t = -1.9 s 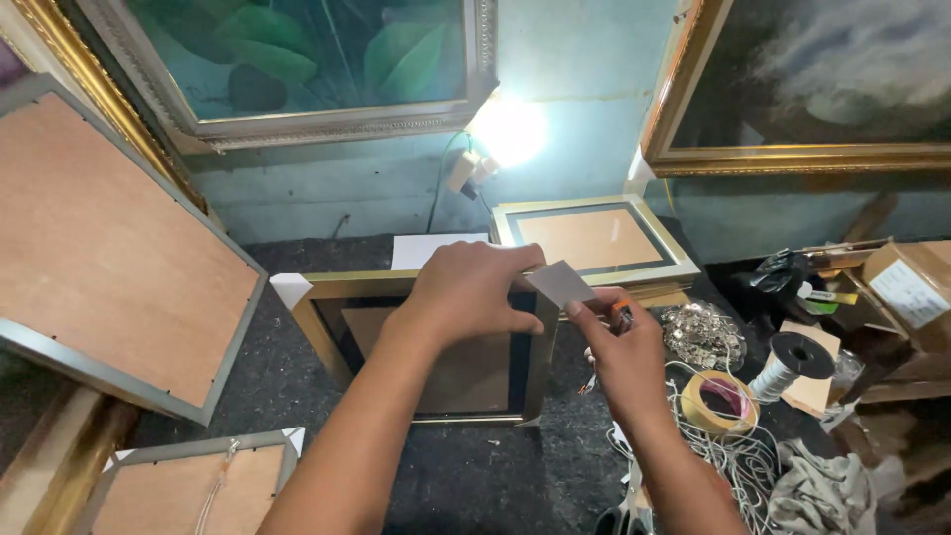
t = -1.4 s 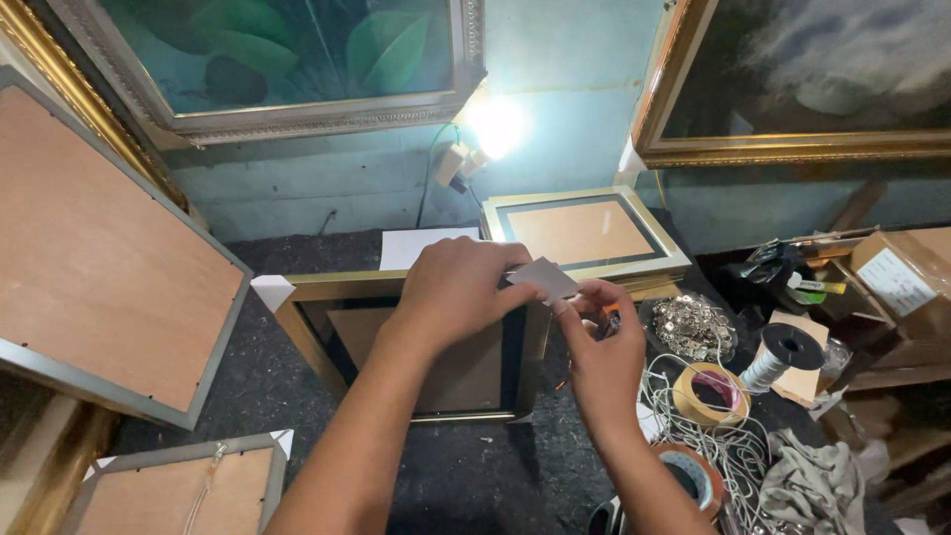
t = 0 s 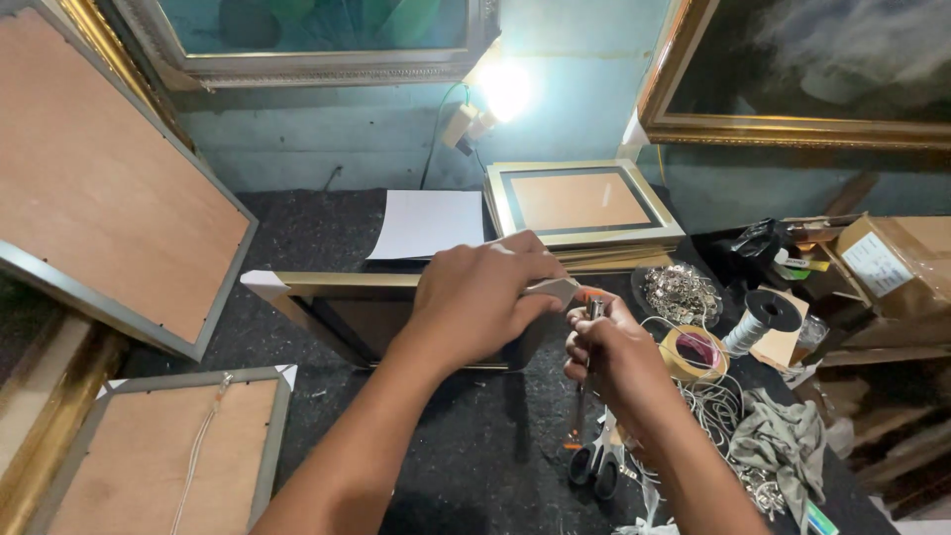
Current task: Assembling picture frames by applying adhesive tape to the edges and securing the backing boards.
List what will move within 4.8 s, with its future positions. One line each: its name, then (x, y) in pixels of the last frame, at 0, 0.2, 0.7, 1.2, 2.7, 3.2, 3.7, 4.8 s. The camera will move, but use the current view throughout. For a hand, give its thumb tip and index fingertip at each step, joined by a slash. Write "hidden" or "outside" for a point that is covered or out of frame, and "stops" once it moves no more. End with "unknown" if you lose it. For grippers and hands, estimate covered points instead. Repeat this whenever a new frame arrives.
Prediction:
gold-edged picture frame with grey back: (404, 318) (399, 349) (416, 462) (406, 511) (423, 319) (433, 290) (439, 283) (448, 285)
metal stapler with orange tips: (585, 364) (611, 406) (629, 475) outside (610, 328) (613, 280) (612, 251) (602, 271)
small white paper corner piece: (553, 290) (564, 338) (581, 514) outside (556, 294) (557, 259) (561, 244) (565, 254)
left hand: (549, 304)/(560, 283) (558, 345)/(567, 328) (552, 507)/(572, 495) outside (546, 298)/(539, 284) (548, 248)/(545, 233) (555, 238)/(554, 224) (566, 245)/(558, 225)
right hand: (573, 325)/(571, 293) (594, 341)/(590, 333) (632, 454)/(633, 484) outside/(569, 493) (584, 291)/(566, 274) (578, 242)/(569, 244) (571, 229)/(579, 237) (570, 249)/(572, 222)

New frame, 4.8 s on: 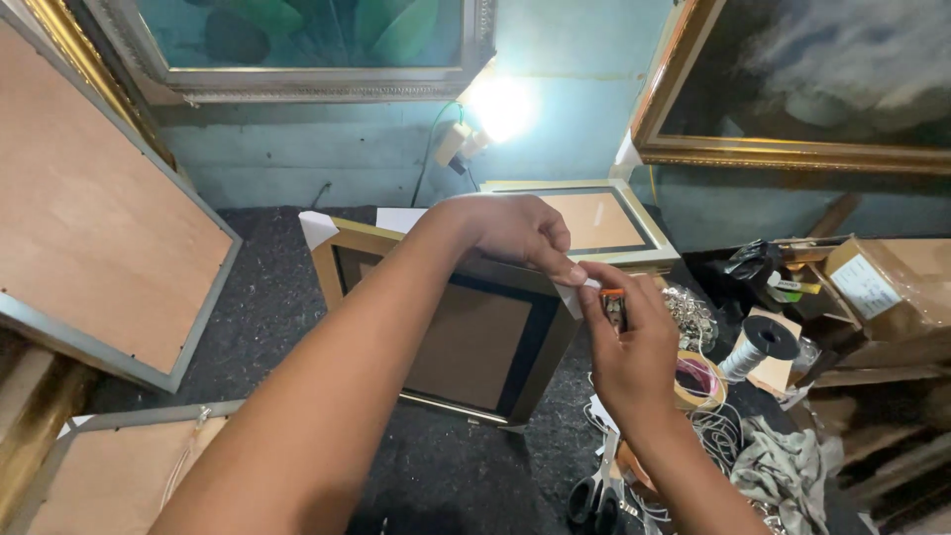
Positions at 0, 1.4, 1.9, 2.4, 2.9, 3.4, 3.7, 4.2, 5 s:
gold-edged picture frame with grey back: (449, 324) (373, 432) (370, 496) (361, 508) (351, 519) (350, 458) (362, 388) (461, 376) (433, 432)
metal stapler with orange tips: (614, 315) (611, 443) (564, 532) outside outside (581, 475) (657, 463) (725, 477) (747, 507)
small white paper corner piece: (574, 294) outside outside outside outside outside (458, 445) (497, 473) outside
left hand: (574, 284)/(563, 260) outside/(536, 504) outside outside outside outside/(472, 513) (352, 429)/(359, 386) (431, 404)/(458, 389) (311, 467)/(310, 425)
right hand: (580, 290)/(582, 263) (591, 418)/(599, 463) outside outside outside (538, 525)/(556, 450) (633, 479)/(654, 434) (722, 487)/(737, 453) (545, 429)/(549, 409)

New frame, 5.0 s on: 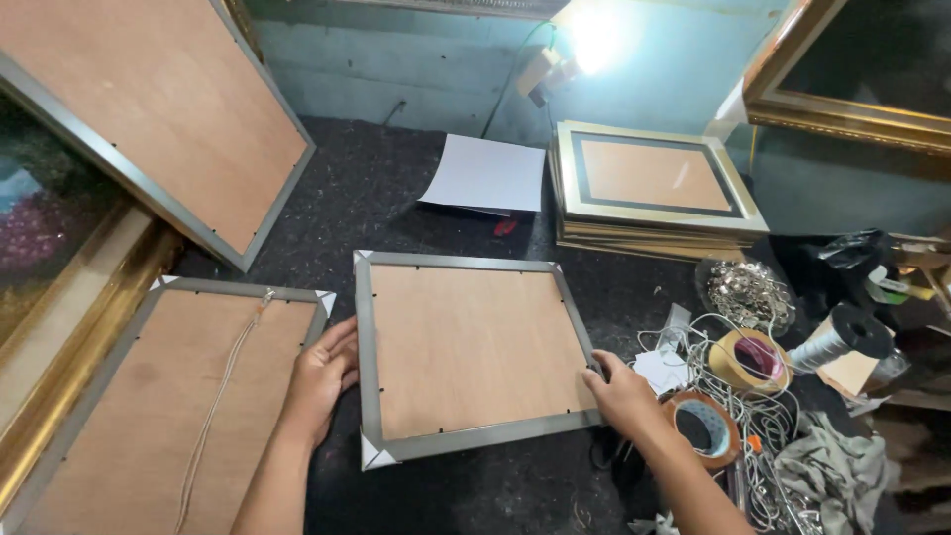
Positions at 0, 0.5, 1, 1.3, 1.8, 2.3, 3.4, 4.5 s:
gold-edged picture frame with grey back: (473, 354) (472, 368) (473, 367) (585, 278) stops
small white paper corner piece: (374, 453) (353, 444) (350, 439) (354, 436) hidden hidden hidden hidden
left hand: (359, 353)/(363, 316) (389, 344)/(355, 324) (381, 353)/(358, 321) (379, 360)/(366, 328) (572, 368)/(561, 335) (744, 309)/(750, 309) (743, 284)/(738, 284) (745, 298)/(743, 297)
right hand: (585, 371)/(592, 355) (568, 406)/(590, 376) (615, 442)/(622, 419) (675, 466)/(668, 447) (858, 459)/(841, 442) (929, 448)/(917, 440) (880, 426)/(858, 421) (878, 424)/(857, 419)

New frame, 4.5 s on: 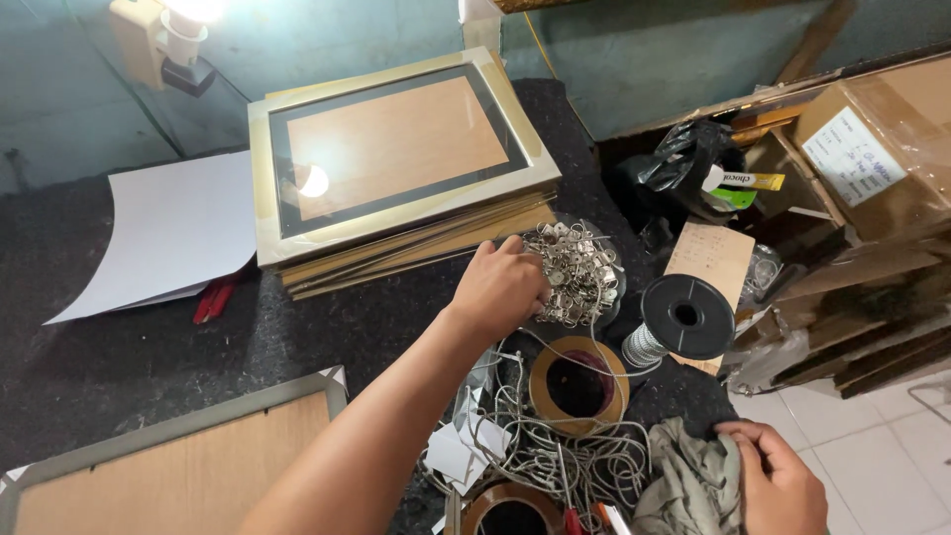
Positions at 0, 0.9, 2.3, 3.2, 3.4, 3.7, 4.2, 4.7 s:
left hand: (541, 310)/(537, 309) (538, 292)/(536, 295) (549, 312)/(546, 321) (552, 274)/(533, 260) (536, 278)/(553, 302) (577, 302)/(531, 309) (523, 301)/(545, 306) (528, 295)/(546, 307)

